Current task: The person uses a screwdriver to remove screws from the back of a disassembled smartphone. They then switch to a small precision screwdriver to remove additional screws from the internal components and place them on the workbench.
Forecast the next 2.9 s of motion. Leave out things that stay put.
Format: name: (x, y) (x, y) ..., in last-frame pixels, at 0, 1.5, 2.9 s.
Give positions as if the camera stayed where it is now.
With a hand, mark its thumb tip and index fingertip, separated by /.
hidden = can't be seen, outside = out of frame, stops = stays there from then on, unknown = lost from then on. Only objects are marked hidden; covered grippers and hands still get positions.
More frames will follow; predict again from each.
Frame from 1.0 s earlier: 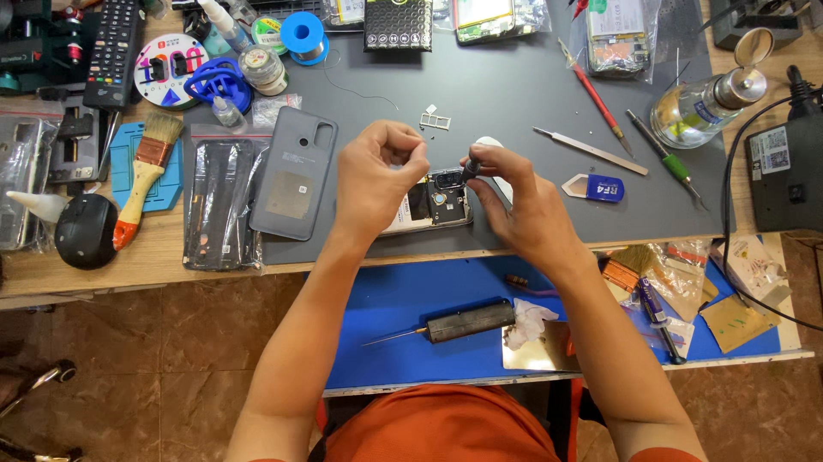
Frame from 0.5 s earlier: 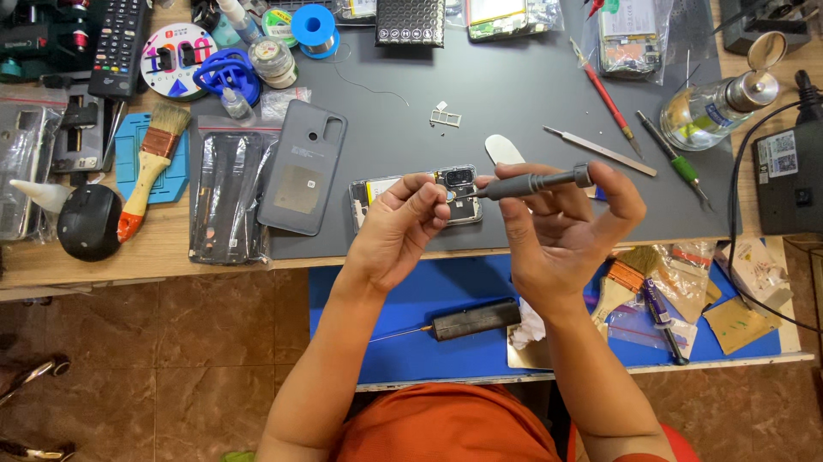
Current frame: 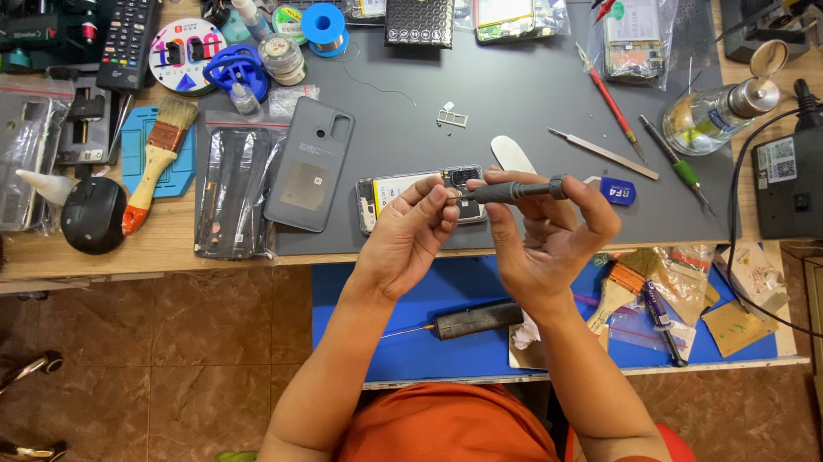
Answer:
gray precision screwdriver: (514, 191) (487, 176) (496, 175)
left hand: (439, 194)/(440, 182) (426, 190)/(426, 161) (452, 166)/(442, 153)
right hand: (493, 205)/(558, 192) (482, 191)/(495, 152) (496, 189)/(507, 165)

